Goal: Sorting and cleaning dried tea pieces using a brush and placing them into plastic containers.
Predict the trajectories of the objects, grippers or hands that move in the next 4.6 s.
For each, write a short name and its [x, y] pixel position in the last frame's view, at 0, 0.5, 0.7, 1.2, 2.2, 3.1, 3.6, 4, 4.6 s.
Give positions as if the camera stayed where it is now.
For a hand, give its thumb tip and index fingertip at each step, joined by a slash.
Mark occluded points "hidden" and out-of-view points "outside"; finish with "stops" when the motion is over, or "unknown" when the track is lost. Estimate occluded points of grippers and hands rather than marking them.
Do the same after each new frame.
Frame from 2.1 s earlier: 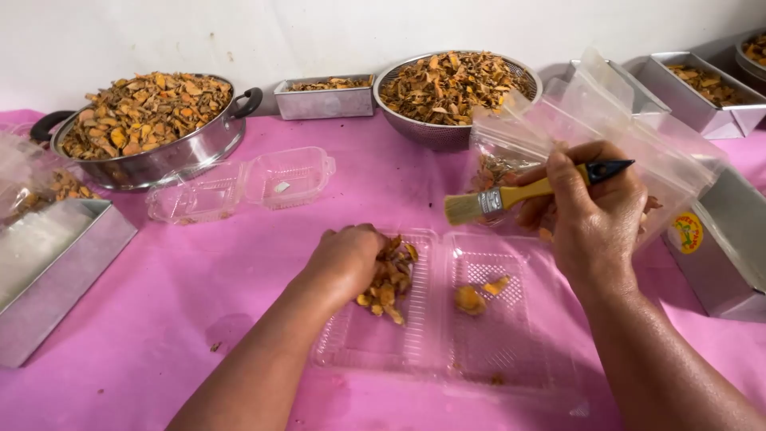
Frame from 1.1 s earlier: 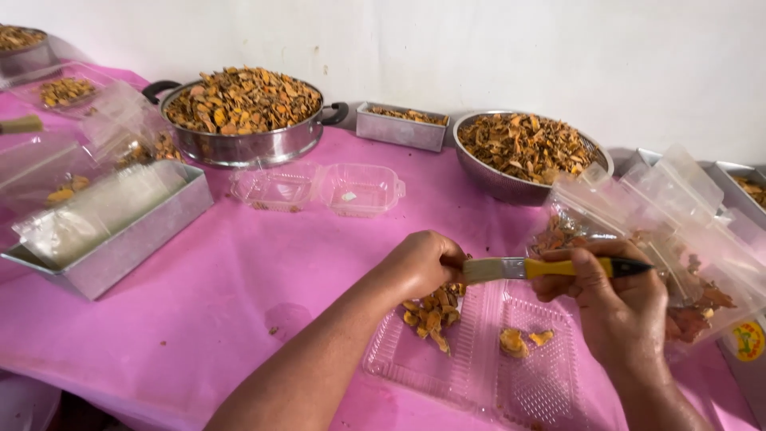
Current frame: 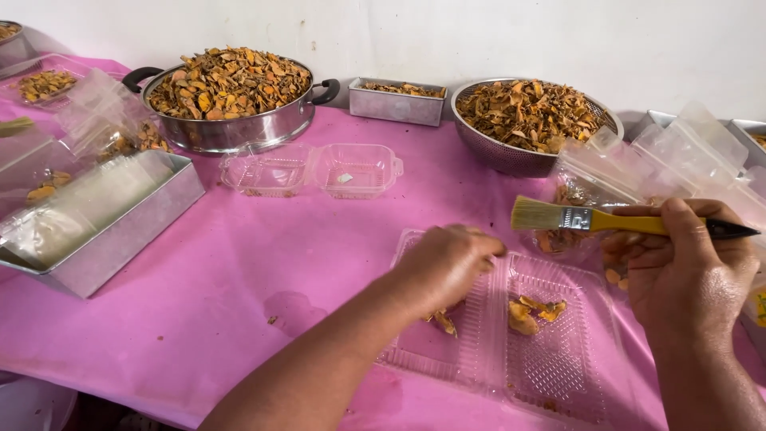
yellow-handled brush: [622, 221] [595, 235] [588, 240] [566, 250] [573, 240] [596, 241] [603, 250] [555, 272] [610, 228]
thin dried tea strip: hidden hidden hidden hidden [467, 238] [515, 293] stops
brown dried tea flake: hidden hidden hidden hidden hidden hidden hidden [464, 244] [483, 231]
left hand: [483, 262]/[501, 261] [440, 278]/[441, 275] [443, 256]/[445, 259] [438, 268]/[441, 265] [468, 239]/[466, 241] [477, 303]/[476, 301] [406, 306]/[415, 305] [474, 241]/[465, 240] [471, 232]/[476, 224]
right hand: [665, 205]/[666, 227] [632, 212]/[638, 222] [624, 217]/[627, 230] [594, 230]/[584, 232] [594, 222]/[587, 227] [617, 216]/[606, 227] [620, 219]/[621, 231] [570, 250]/[557, 257] [652, 210]/[641, 222]

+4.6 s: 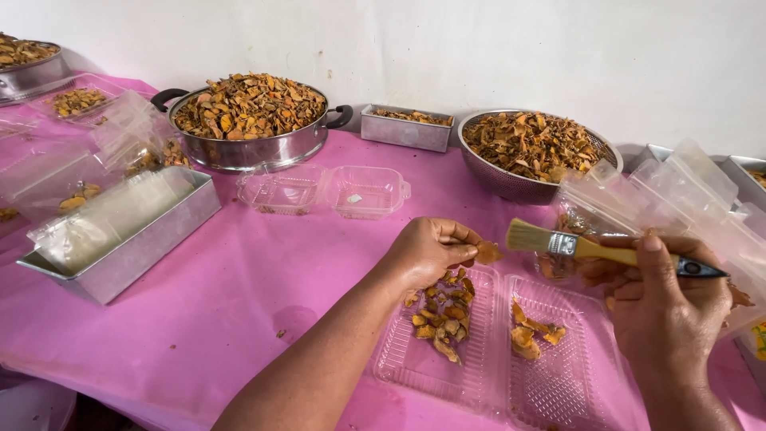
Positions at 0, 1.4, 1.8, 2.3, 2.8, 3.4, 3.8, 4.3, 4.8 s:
yellow-handled brush: [608, 253] [608, 260] [554, 275] [597, 248] [587, 266] [615, 259] [607, 262] [597, 264] [579, 260]
round orange dried tea slice: hidden hidden [460, 271] [482, 259] [492, 276] [547, 354] stops
curved dried tea slice: hidden hidden hidden hidden hidden hidden hidden [454, 275] [470, 264]
left hand: [475, 253]/[480, 245] [429, 300]/[430, 278] [462, 277]/[476, 277] [480, 269]/[474, 265] [481, 277]/[487, 268] [462, 292]/[487, 286] [461, 305]/[455, 297] [425, 273]/[455, 266] [454, 265]/[469, 241]
right hand: [647, 237]/[637, 249] [636, 234]/[639, 248] [571, 276]/[565, 268] [619, 239]/[625, 245] [612, 240]/[617, 256] [637, 231]/[636, 250] [627, 238]/[630, 249] [623, 237]/[629, 250] [600, 247]/[594, 254]

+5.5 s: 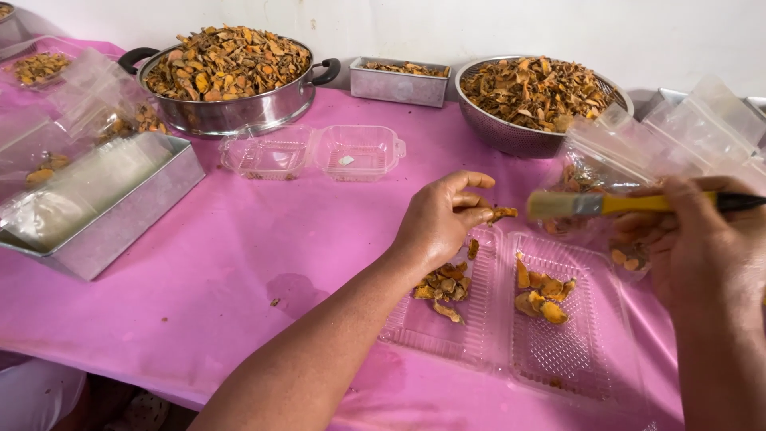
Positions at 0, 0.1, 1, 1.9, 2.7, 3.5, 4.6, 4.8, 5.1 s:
yellow-handled brush: [634, 204] [661, 195] [619, 210] [572, 223] [615, 210] [586, 231] [594, 213] [631, 195] [621, 206]
curved dried tea slice: [502, 213] [515, 224] [521, 335] stops
small dried tea sliver: hidden hidden hidden hidden hidden [478, 233] [491, 210] [524, 226] hidden
left hand: [490, 215]/[493, 185] [501, 227]/[505, 196] [422, 270]/[448, 286] [468, 228]/[474, 228] [546, 274]/[540, 270] [464, 235]/[484, 212] [487, 214]/[491, 191] [512, 229]/[523, 206] [498, 250]/[537, 255]
right hand: [666, 176]/[672, 202] [704, 169]/[696, 188] [643, 181]/[643, 196] [596, 209]/[592, 213] [628, 187]/[626, 200] [602, 214]/[604, 219] [609, 197]/[607, 206] [668, 175]/[646, 185] [637, 186]/[636, 194]

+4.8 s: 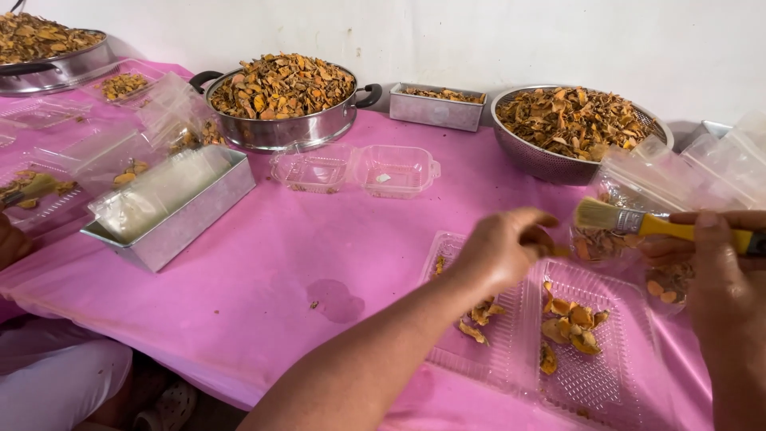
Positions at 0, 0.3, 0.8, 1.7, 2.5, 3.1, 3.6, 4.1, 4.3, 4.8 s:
yellow-handled brush: [670, 229] [658, 239] [648, 245] [617, 242] [662, 234] [653, 242] [602, 258] [662, 233] [662, 234] [648, 241]
left hand: [545, 253]/[558, 232] [530, 273]/[569, 281] [464, 277]/[471, 276] [505, 246]/[511, 243] [532, 276]/[555, 277] [454, 265]/[466, 268] [494, 247]/[496, 245] [556, 277]/[566, 282] [548, 288]/[564, 291] [430, 303]/[460, 305]
right hand: [709, 211]/[686, 220] [676, 220]/[674, 228] [658, 227]/[653, 237] [629, 236]/[630, 239] [679, 213]/[684, 225] [669, 222]/[671, 236] [621, 255]/[620, 251] [674, 213]/[676, 225] [673, 214]/[678, 227] [657, 224]/[655, 235]

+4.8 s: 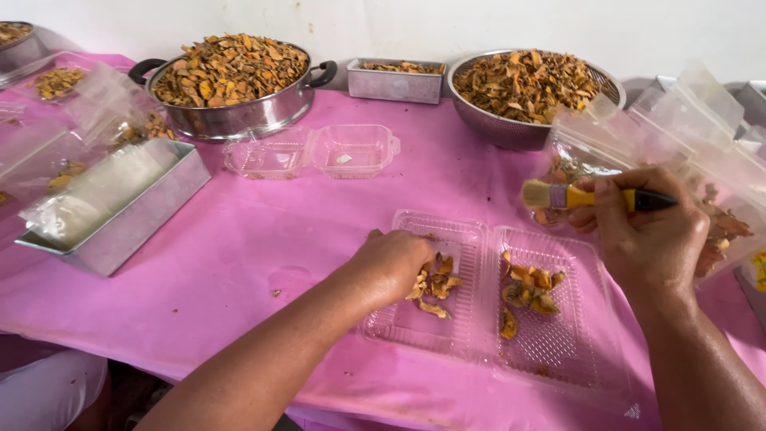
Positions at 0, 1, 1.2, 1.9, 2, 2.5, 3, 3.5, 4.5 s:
yellow-handled brush: [592, 198] [546, 222] [517, 250] [526, 240] [561, 204] [606, 188] [600, 195] [527, 235] [554, 222]
oval tan dried tea slice: hidden [436, 237] [436, 229] [460, 226] [468, 226] [510, 251] [559, 281] stops
left hand: [396, 280]/[426, 279] [443, 239]/[448, 219] [442, 226]/[442, 209] [456, 223]/[451, 206] [462, 223]/[459, 204] [525, 251]/[553, 246] [429, 265]/[440, 269] [446, 233]/[450, 226] [455, 239]/[454, 232]
right hand: [600, 180]/[599, 191] [556, 217]/[553, 216] [523, 238]/[513, 237] [538, 216]/[530, 229] [586, 187]/[575, 199] [635, 164]/[638, 179] [623, 170]/[628, 183] [534, 222]/[529, 224] [575, 195]/[586, 201]

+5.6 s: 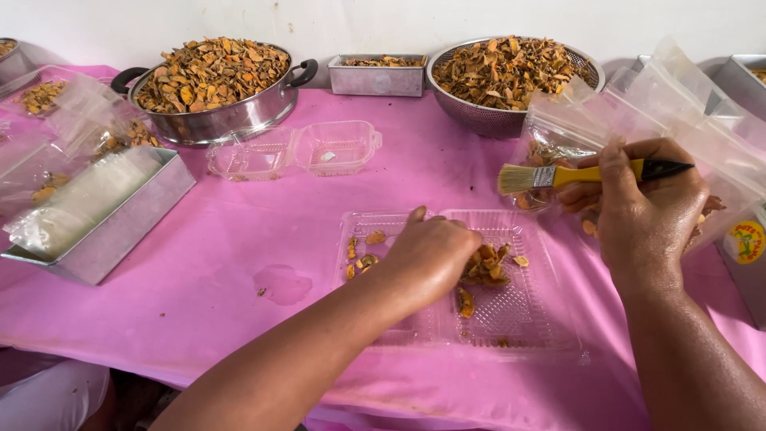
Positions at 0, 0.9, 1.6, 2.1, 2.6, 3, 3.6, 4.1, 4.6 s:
yellow-handled brush: [586, 175] [548, 202] [494, 238] [562, 176] [528, 213] [528, 205] [515, 208] [547, 191] [534, 200]
small brown dried tea piece: hidden hidden hidden hidden [418, 254] [419, 235] [426, 229] hidden hidden
left hand: [439, 257]/[462, 272] [389, 275]/[419, 263] [409, 234]/[416, 213] [484, 226]/[494, 219] [412, 265]/[415, 265] [416, 233]/[418, 240] [431, 229]/[429, 236] [454, 239]/[461, 245] [379, 262]/[391, 259]
right hand: [608, 135]/[611, 162] [552, 177]/[554, 173] [507, 220]/[495, 226] [576, 155]/[581, 170] [533, 194]/[538, 204] [528, 193]/[533, 196] [517, 200]/[520, 201] [554, 173]/[555, 183] [540, 187]/[545, 193]

